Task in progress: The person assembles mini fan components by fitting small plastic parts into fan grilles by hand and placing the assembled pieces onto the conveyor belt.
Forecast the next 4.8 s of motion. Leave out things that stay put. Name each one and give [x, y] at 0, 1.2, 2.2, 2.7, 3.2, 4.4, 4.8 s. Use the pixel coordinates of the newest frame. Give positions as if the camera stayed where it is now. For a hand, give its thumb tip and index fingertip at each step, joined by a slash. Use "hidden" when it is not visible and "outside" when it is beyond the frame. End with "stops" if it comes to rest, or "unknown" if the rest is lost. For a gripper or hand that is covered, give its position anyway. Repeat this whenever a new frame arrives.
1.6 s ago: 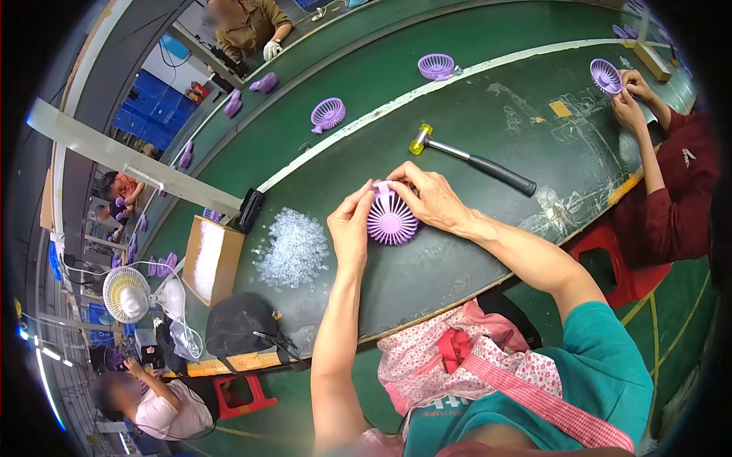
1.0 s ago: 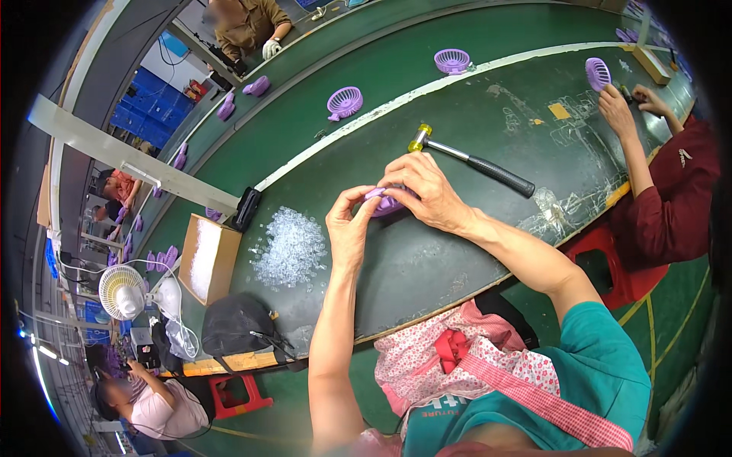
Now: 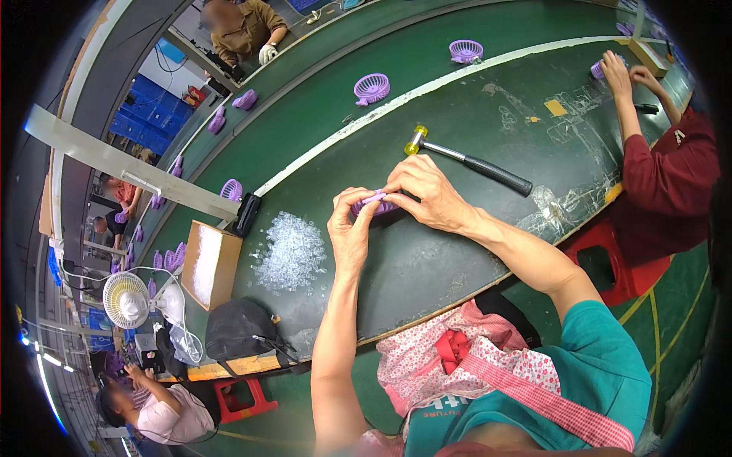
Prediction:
purple fan grille: [375, 205] [330, 105] stops
purple fan grille: [372, 88] [407, 70] [341, 195] [339, 190] [372, 191] [386, 208] [381, 209]
yellow-headed mallet with black grip: [467, 161] [467, 161] [467, 161] [467, 161] [467, 161] [432, 168] [456, 150]
left hand: [376, 203]/[371, 195] [401, 92]/[395, 82] [383, 201]/[383, 186] [374, 197]/[372, 188] [385, 199]/[377, 196] [405, 223]/[386, 206] [282, 189]/[296, 177]
right hand: [390, 201]/[389, 191] [381, 198]/[381, 187] [392, 199]/[388, 174] [389, 197]/[390, 193] [393, 190]/[385, 191] [411, 166]/[401, 152] [436, 135]/[437, 128]

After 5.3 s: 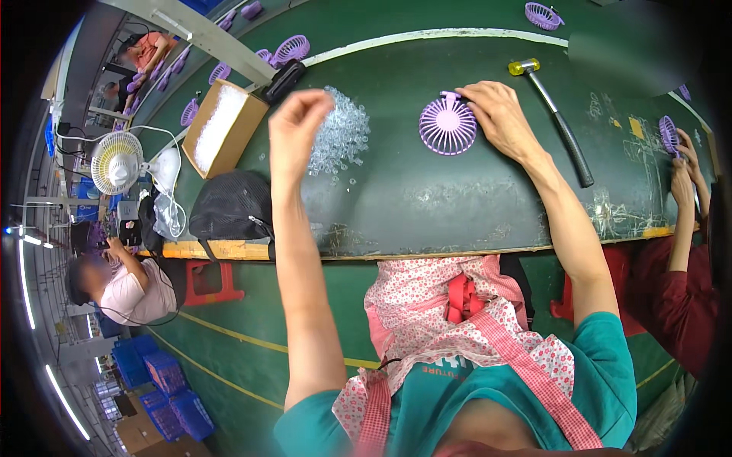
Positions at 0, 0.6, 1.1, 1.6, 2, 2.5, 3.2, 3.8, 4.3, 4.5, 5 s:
purple fan grille: [447, 126] [446, 129] [453, 127] [464, 129] [461, 130] [462, 131] [471, 129] [464, 132] [484, 134] [493, 133] [488, 101]
left hand: [320, 107]/[321, 98] [362, 164]/[362, 156] [371, 134]/[370, 126] [427, 92]/[432, 88] [429, 96]/[432, 86] [424, 95]/[425, 89] [431, 99]/[432, 88] [425, 93]/[428, 87] [433, 104]/[435, 96] [439, 110]/[439, 99] [436, 111]/[434, 96]
right hand: [471, 104]/[462, 89] [455, 108]/[452, 100] [453, 105]/[453, 98] [467, 101]/[463, 92] stops

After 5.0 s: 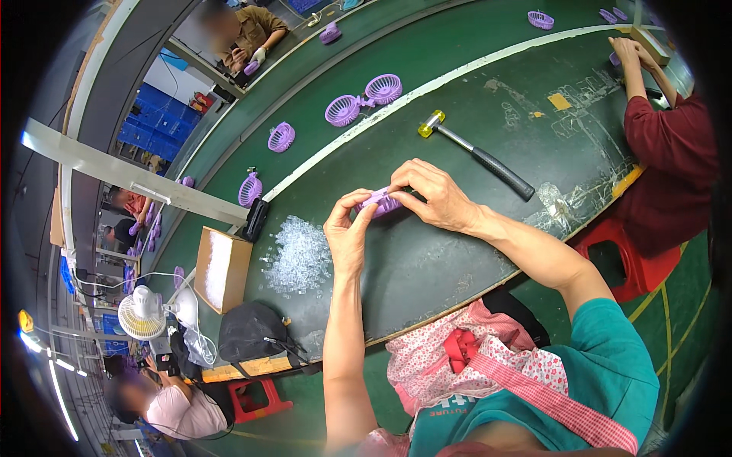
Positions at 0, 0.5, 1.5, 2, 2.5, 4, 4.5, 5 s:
purple fan grille: [381, 203] [386, 203] [370, 104] stops
purple fan grille: [249, 191] [249, 191] [278, 161] [287, 151] [358, 194] [399, 205] [405, 211] [400, 221]
yellow-headed mallet with black grip: [476, 152] [476, 152] [476, 152] [476, 152] [476, 152] [476, 152] [486, 143] [458, 160]
left hand: [375, 208]/[368, 197] [379, 207]/[372, 198] [300, 151]/[290, 145] [306, 161]/[287, 161] [385, 213]/[377, 195] [401, 208]/[384, 195] [417, 225]/[401, 205] [385, 233]/[375, 218]
right hand: [395, 198]/[395, 189] [394, 199]/[390, 185] [396, 191]/[388, 168] [398, 185]/[391, 161] [404, 203]/[395, 189] [404, 173]/[406, 168] [477, 147]/[474, 133] [451, 161]/[445, 151]

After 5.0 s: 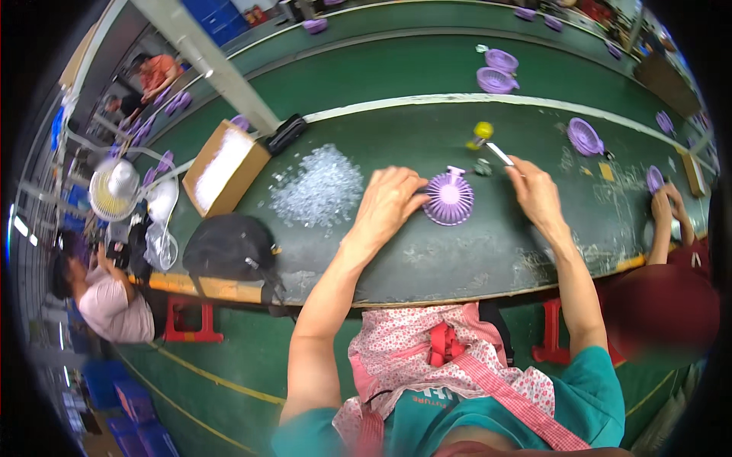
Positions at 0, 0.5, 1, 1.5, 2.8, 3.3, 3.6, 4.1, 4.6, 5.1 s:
purple fan grille: [447, 199] [451, 201] [446, 205] [444, 202] [457, 202] [463, 185] [466, 176] [471, 79] stops
purple fan grille: [239, 123] [239, 123] [239, 123] [239, 123] [239, 123] [239, 123] [239, 123] [338, 98] [412, 95] [446, 158]
yellow-headed mallet with black grip: [519, 174] [533, 186] stops
left hand: [428, 203]/[425, 185] [378, 191]/[375, 191] [430, 178]/[429, 171] [415, 168]/[422, 162] [422, 178]/[423, 167] [430, 185]/[431, 175] [434, 169]/[433, 161] [364, 94]/[362, 84] [422, 109]/[409, 107] [420, 192]/[448, 182]
right hand: [512, 172]/[510, 161] [474, 173]/[466, 163] [469, 174]/[465, 168] [453, 174]/[450, 165] [454, 182]/[458, 175] [451, 187]/[453, 176] [455, 177]/[456, 163] [452, 169]/[456, 146] [461, 164]/[466, 142] [471, 154]/[472, 142]

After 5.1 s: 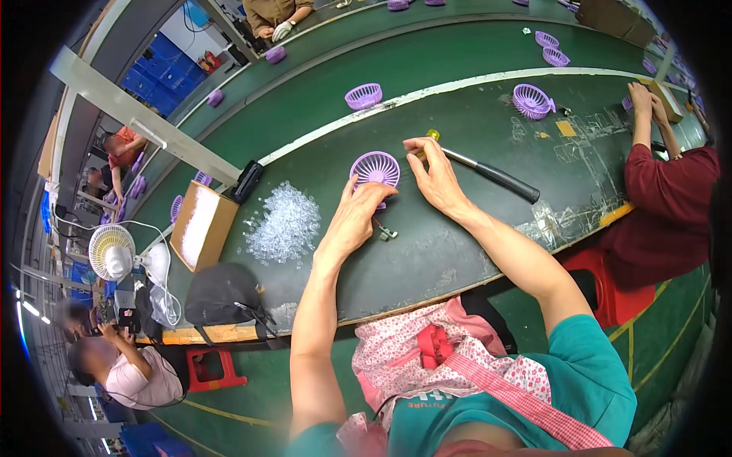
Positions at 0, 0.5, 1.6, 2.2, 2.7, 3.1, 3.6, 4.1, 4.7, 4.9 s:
purple fan grille: [375, 173] [352, 183] [360, 185] [352, 176] [352, 179] [346, 188] [352, 177] [353, 178] [359, 175] [359, 175]
left hand: [370, 209]/[393, 191] [381, 196]/[383, 183] [398, 204]/[399, 193] [380, 192]/[379, 183] [383, 195]/[381, 189] [398, 198]/[393, 185] [379, 183]/[378, 174] stops
right hand: [409, 158]/[408, 145] [394, 195]/[397, 186] [408, 203]/[400, 184] [391, 205]/[390, 192] [395, 194]/[396, 190] [406, 194]/[407, 190] [402, 196]/[405, 192] stops

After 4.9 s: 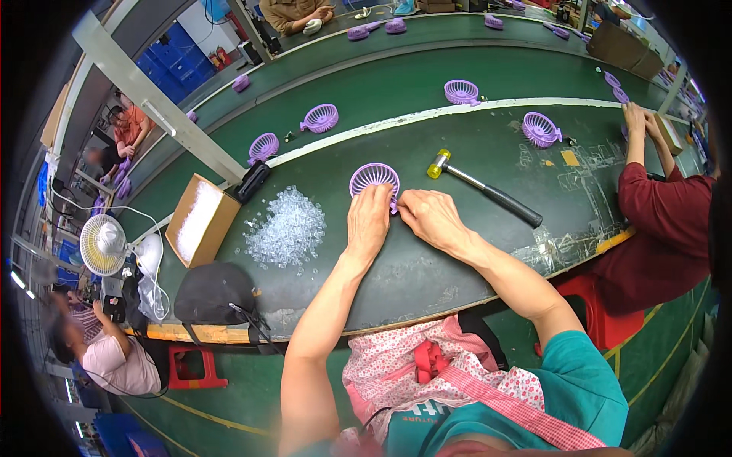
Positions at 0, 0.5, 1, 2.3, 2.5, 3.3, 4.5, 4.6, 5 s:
purple fan grille: [374, 184] [378, 182] [387, 188] [376, 184] [376, 184] [368, 182] [393, 193] [395, 193] [388, 194]
left hand: [387, 196]/[389, 188] [395, 210]/[395, 193] [391, 209]/[390, 199] [390, 209]/[394, 195] [389, 209]/[392, 200] [383, 208]/[383, 205] [398, 213]/[390, 208] [398, 211]/[389, 207] [395, 207]/[389, 198]

